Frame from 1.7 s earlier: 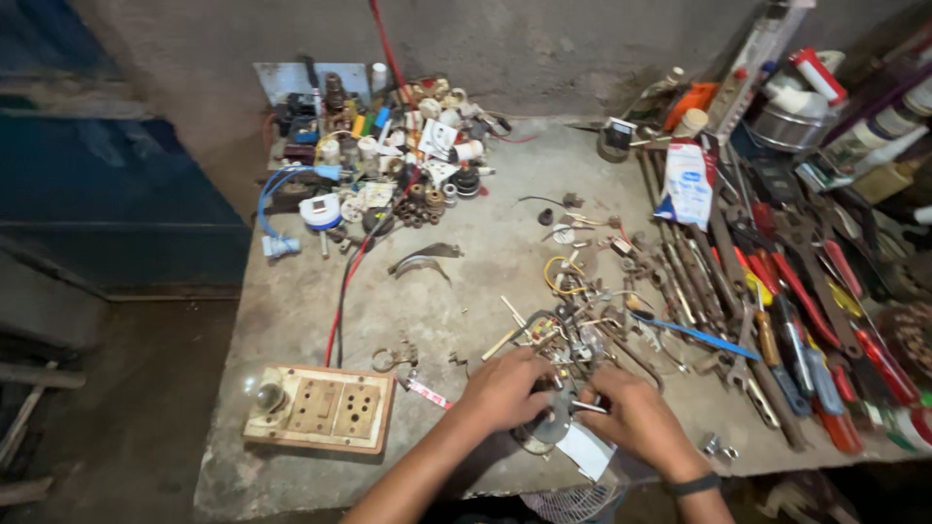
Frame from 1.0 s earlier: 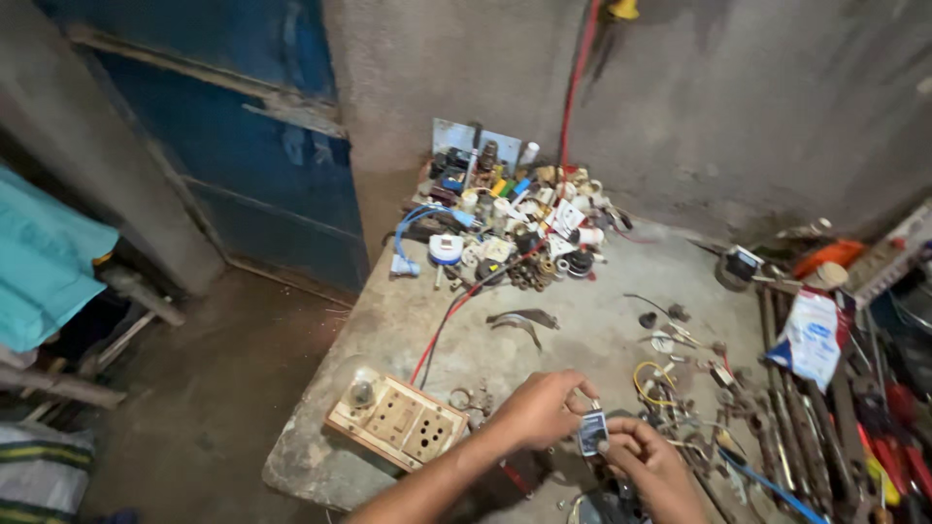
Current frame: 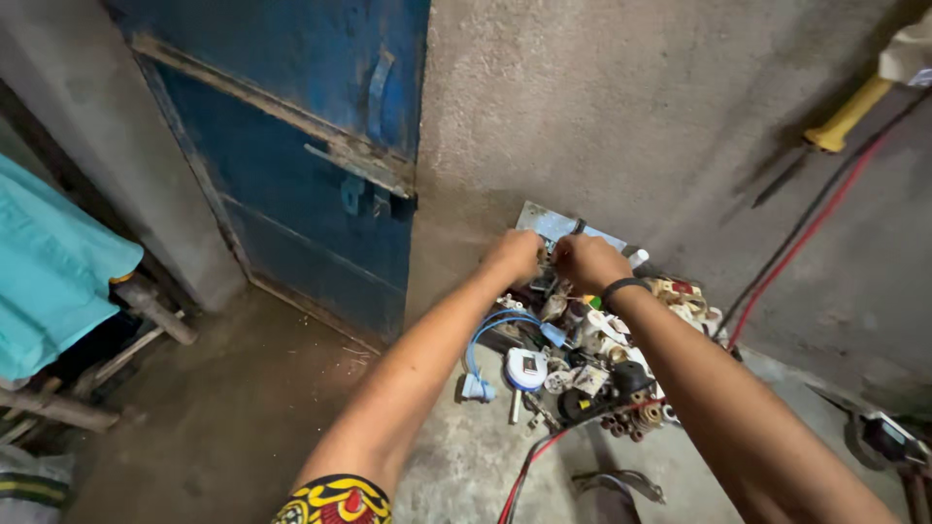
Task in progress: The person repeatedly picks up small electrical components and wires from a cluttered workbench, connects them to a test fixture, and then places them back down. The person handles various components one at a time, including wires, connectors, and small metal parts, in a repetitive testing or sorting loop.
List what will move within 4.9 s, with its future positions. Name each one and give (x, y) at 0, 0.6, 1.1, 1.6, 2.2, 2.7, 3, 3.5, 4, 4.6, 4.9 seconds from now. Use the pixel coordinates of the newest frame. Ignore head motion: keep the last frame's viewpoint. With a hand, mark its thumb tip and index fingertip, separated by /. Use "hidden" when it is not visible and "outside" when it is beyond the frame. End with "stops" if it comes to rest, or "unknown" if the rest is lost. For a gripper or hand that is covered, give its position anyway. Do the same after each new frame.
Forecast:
small black box capacitor: (548, 261) (543, 274) (547, 270) (532, 273) stops
left hand: (531, 269)/(541, 259) (527, 286)/(534, 279) (531, 270)/(540, 266) outside/(782, 522) outside outside outside outside outside outside outside
right hand: (560, 266)/(559, 261) (550, 283)/(560, 285) (576, 269)/(575, 270) outside outside outside outside outside outside outside outside

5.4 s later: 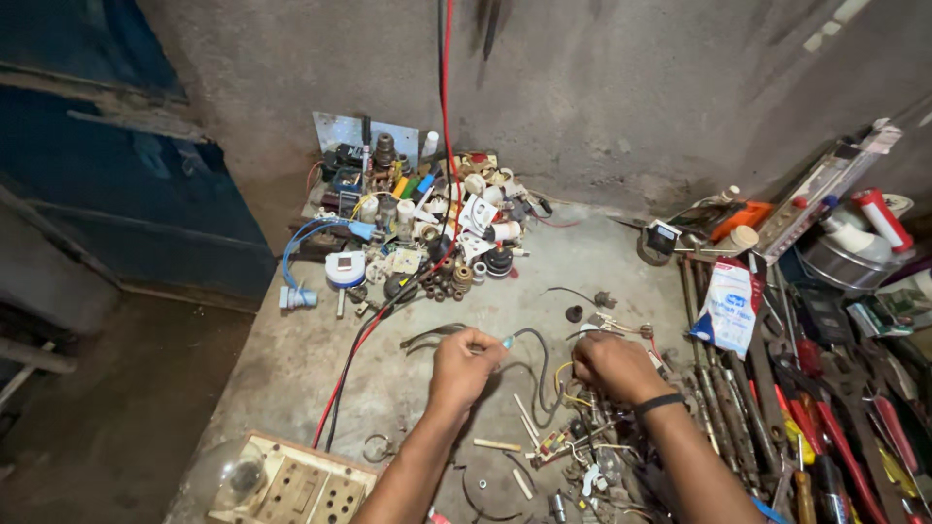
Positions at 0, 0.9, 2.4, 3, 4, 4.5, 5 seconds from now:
thick curved black cable: (542, 348) (494, 379) (530, 347) stops
bunch of thin yellow and dark wires: (568, 378) (629, 379) (641, 304) (565, 298) (605, 313) (556, 315) (549, 317)
left hand: (502, 350)/(500, 351) (456, 356)/(447, 357) (487, 347)/(481, 349) (482, 354)/(473, 354) (587, 301)/(604, 308) (551, 309)/(560, 313) (543, 320)/(554, 322)
right hand: (581, 366)/(586, 360) (636, 366)/(630, 358) (648, 299)/(644, 291) (575, 296)/(574, 291) (602, 317)/(603, 305) (617, 335)/(616, 327) (631, 345)/(626, 328)

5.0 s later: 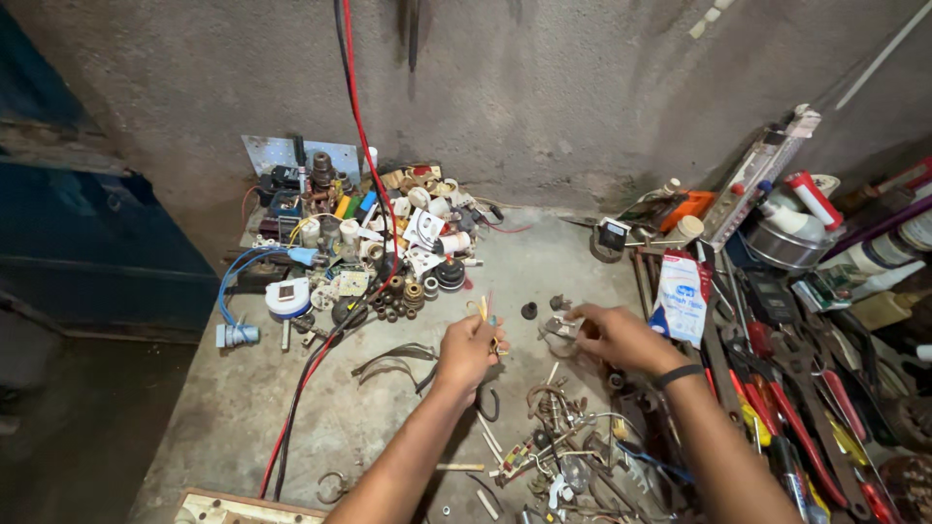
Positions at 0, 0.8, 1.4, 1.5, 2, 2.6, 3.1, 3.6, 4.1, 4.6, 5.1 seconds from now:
bunch of thin yellow and dark wires: (489, 323) (552, 345) (501, 329) (500, 328) (540, 352) (537, 380) (491, 345) (479, 341) (508, 342) (524, 328) (531, 209)
left hand: (491, 324)/(503, 325) (551, 348)/(561, 360) (505, 331)/(514, 337) (505, 332)/(513, 338) (545, 350)/(558, 353) (547, 379)/(554, 379) (499, 350)/(509, 348) (486, 349)/(495, 351) (510, 354)/(522, 359) (533, 323)/(544, 333) (529, 217)/(526, 224)
right hand: (580, 340)/(574, 324) (605, 328)/(610, 319) (621, 341)/(627, 330) (622, 339)/(626, 329) (580, 360)/(588, 356) (598, 441)/(600, 430) (676, 515)/(671, 498) (657, 443)/(661, 422) (655, 381)/(654, 369) (562, 330)/(558, 306) (540, 210)/(526, 196)

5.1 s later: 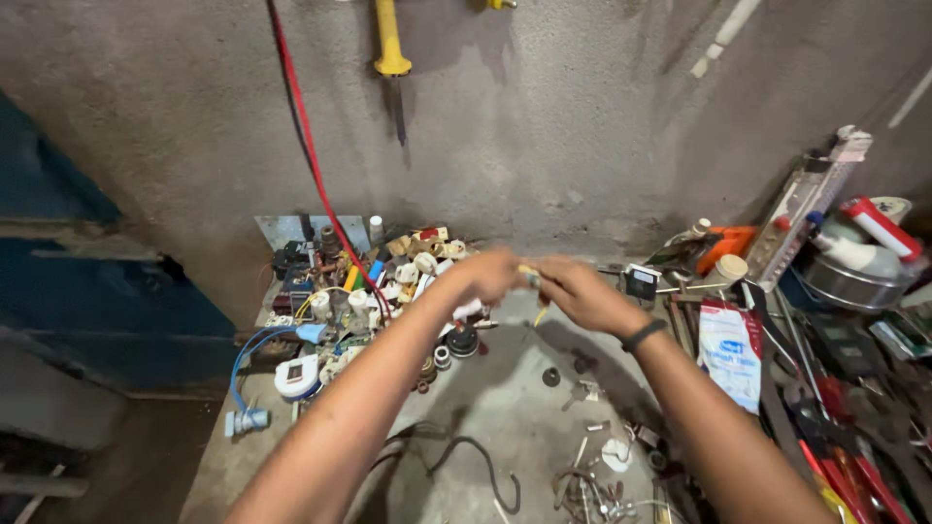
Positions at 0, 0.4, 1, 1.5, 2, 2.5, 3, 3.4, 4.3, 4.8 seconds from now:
bunch of thin yellow and dark wires: (530, 279) (497, 230) (485, 247) (482, 250) (480, 249) (463, 245) stops
left hand: (531, 286)/(530, 292) (481, 225)/(481, 227) (470, 231)/(468, 235) (462, 236)/(458, 240) (458, 205)/(461, 209) (497, 377)/(496, 368) outside outside outside outside
right hand: (535, 283)/(521, 268) (507, 230)/(500, 219) (491, 250)/(488, 243) (500, 249)/(488, 238) (506, 253)/(493, 242) (547, 420)/(538, 401) outside/(578, 513) outside/(628, 506) outside outside

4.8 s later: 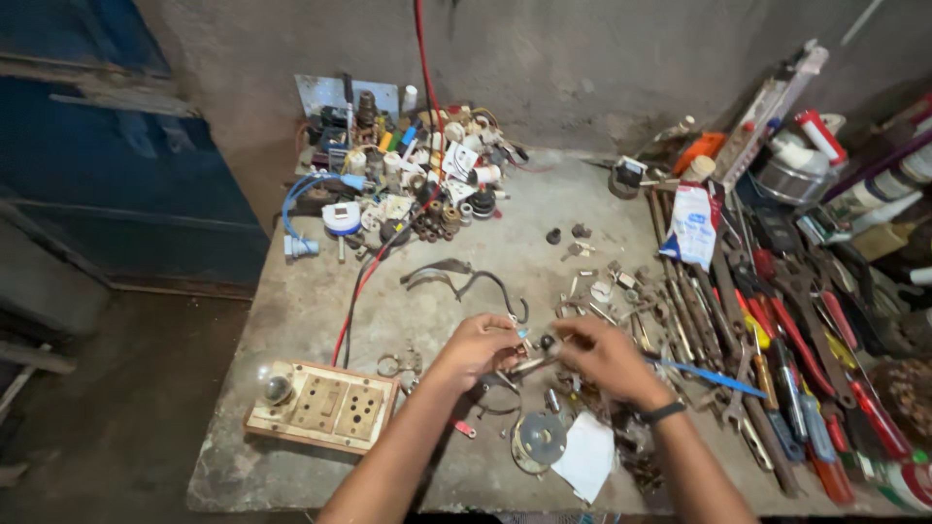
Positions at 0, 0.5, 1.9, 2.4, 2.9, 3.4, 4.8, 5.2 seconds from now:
small circuit board with wire leads: (532, 346) (469, 290) (373, 188) hidden hidden hidden hidden hidden
bunch of short white sleeve tubes: (517, 373) (517, 373) (517, 373) (517, 373) (517, 373) (495, 364) (494, 353) (504, 362)
left hand: (516, 334)/(513, 328) (444, 291)/(443, 287) (363, 209)/(359, 184) (434, 254)/(434, 233) (497, 365)/(488, 356) (475, 359)/(476, 348) (476, 354)/(481, 349) (482, 355)/(488, 354)
right hand: (561, 347)/(560, 325) (485, 295)/(478, 291) (388, 178)/(382, 174) (507, 282)/(505, 272) (562, 367)/(565, 341) (549, 365)/(548, 352) (522, 316)/(535, 316) (523, 333)/(527, 331)

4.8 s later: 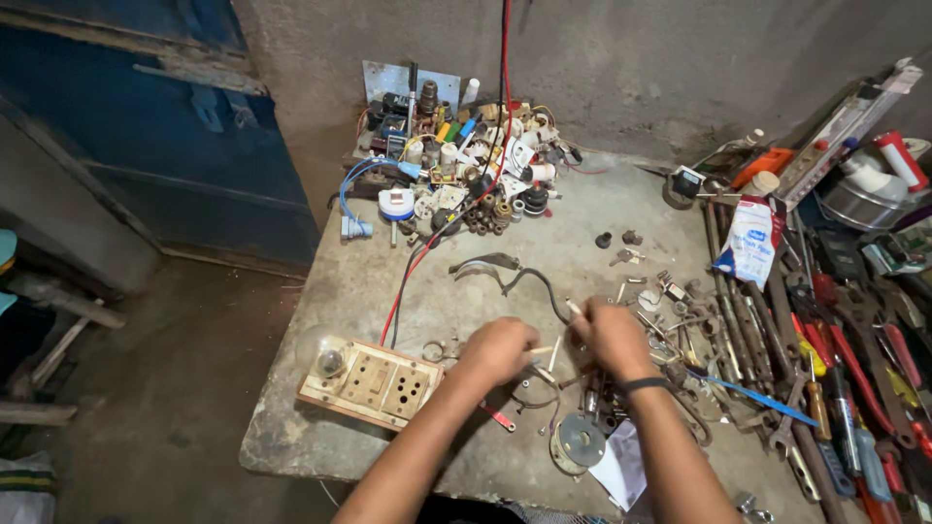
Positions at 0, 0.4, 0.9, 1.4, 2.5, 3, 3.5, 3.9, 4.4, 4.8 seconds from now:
bunch of short white sleeve tubes: (539, 354) (547, 364) (501, 319) (396, 199) (385, 248) (393, 257) stops
left hand: (527, 351)/(531, 347) (531, 354)/(537, 353) (474, 326)/(480, 324) (371, 213)/(375, 204) (373, 240)/(373, 246) (372, 245)/(371, 248) (381, 251)/(380, 256) (357, 249)/(357, 250) (495, 305)/(499, 297) (472, 357)/(482, 350)
right hand: (575, 319)/(587, 321) (576, 336)/(579, 335) (561, 343)/(571, 341) (465, 244)/(474, 261) (395, 242)/(400, 254) (391, 256)/(403, 260) (397, 249)/(398, 246) (411, 255)/(412, 246) (516, 406)/(521, 382) (557, 407)/(556, 393)

